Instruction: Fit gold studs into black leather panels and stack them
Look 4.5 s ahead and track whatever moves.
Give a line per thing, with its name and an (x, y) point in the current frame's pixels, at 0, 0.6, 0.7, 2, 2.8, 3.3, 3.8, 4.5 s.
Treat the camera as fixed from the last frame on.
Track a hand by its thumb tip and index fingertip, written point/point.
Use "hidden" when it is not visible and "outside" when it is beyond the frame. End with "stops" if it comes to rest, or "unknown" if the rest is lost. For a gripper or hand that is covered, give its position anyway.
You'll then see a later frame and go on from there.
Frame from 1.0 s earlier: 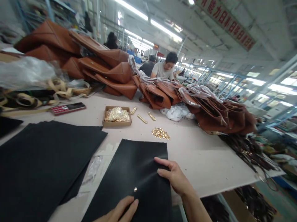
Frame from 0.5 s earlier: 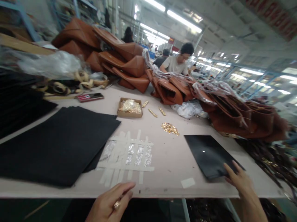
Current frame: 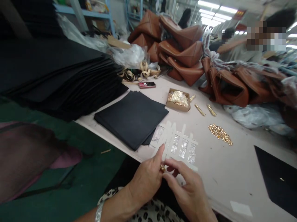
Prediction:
black leather panel: (130, 117) (130, 117) (130, 117) (130, 144) (134, 140) (134, 136) (182, 148) (181, 151)
handful of gold studs: (162, 168) (134, 162) (129, 160) (102, 166) hidden hidden hidden hidden
gold stud: hidden hidden (136, 153) (137, 146) (134, 141) hidden hidden hidden
left hand: (160, 169)/(163, 146) (136, 162)/(143, 144) (133, 157)/(140, 144) (119, 157)/(121, 159) unknown
right hand: (166, 174)/(162, 164) (134, 163)/(124, 163) (131, 155)/(126, 154) (131, 144)/(133, 144) (128, 139)/(133, 140) (139, 135)/(146, 132) (199, 148)/(197, 141) (221, 137)/(217, 136)

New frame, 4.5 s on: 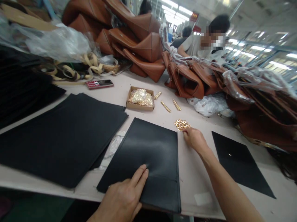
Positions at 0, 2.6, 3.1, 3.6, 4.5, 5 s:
black leather panel: (148, 160) (148, 159) (232, 153) (234, 157) stops
gold stud: hidden (148, 165) (217, 146) (228, 155) stops
left hand: (128, 201)/(148, 172) (128, 193)/(146, 181) unknown
right hand: (186, 133)/(183, 132) (174, 152)/(177, 139) (267, 165)/(267, 155) (250, 182)/(253, 182) (88, 211)/(70, 219) unknown

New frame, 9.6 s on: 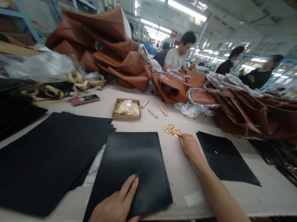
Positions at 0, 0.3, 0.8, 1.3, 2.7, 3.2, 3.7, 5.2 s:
black leather panel: (132, 173) (133, 171) (121, 173) (115, 175) (164, 170) (233, 157) (220, 157) (220, 157)
black leather panel: (49, 159) (49, 159) (49, 159) (49, 159) (49, 159) (49, 159) (49, 159) (73, 179)
handful of gold studs: hidden hidden hidden hidden hidden hidden (101, 221) outside
gold stud: hidden hidden hidden hidden (159, 171) (221, 150) (218, 153) (218, 153)
left hand: (126, 211)/(138, 180) (132, 218)/(139, 182) (139, 221)/(137, 188) (137, 218)/(136, 189) unknown
right hand: (181, 138)/(180, 138) (181, 138)/(180, 137) (135, 181)/(132, 185) (137, 179)/(135, 185) (184, 156)/(182, 144) (239, 159)/(238, 159) unknown

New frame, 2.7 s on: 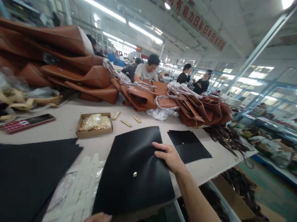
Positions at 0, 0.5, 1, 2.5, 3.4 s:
black leather panel: (137, 170) (190, 144) (184, 147) stops
black leather panel: (30, 176) (30, 176) (30, 176) outside (29, 220)
gold stud: (135, 175) (185, 141) (184, 145) stops
right hand: (154, 153)/(153, 145) (196, 145)/(197, 145) unknown

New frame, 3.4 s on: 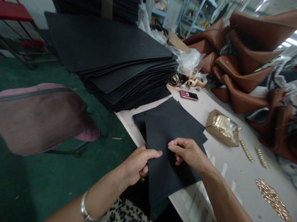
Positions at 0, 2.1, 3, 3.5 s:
black leather panel: (173, 151) (216, 199) (220, 199) (221, 198)
left hand: (162, 153)/(157, 157) outside/(219, 216) outside outside
right hand: (168, 146)/(168, 148) (296, 221)/outside (229, 219)/(223, 218) (230, 219)/(225, 221)

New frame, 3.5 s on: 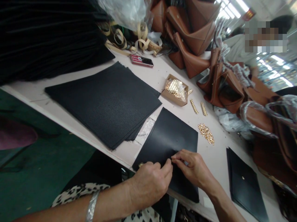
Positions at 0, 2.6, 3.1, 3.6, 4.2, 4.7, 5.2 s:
black leather panel: (171, 148) (252, 188) stops
black leather panel: (106, 102) (106, 102) (106, 102) (106, 102) (110, 109) (106, 139) (105, 143)
handful of gold studs: hidden (167, 188) hidden hidden (59, 162) (41, 160) hidden
left hand: (167, 180)/(172, 167) (162, 190)/(174, 160) unknown
right hand: (175, 160)/(172, 163) (197, 198)/(192, 188) unknown

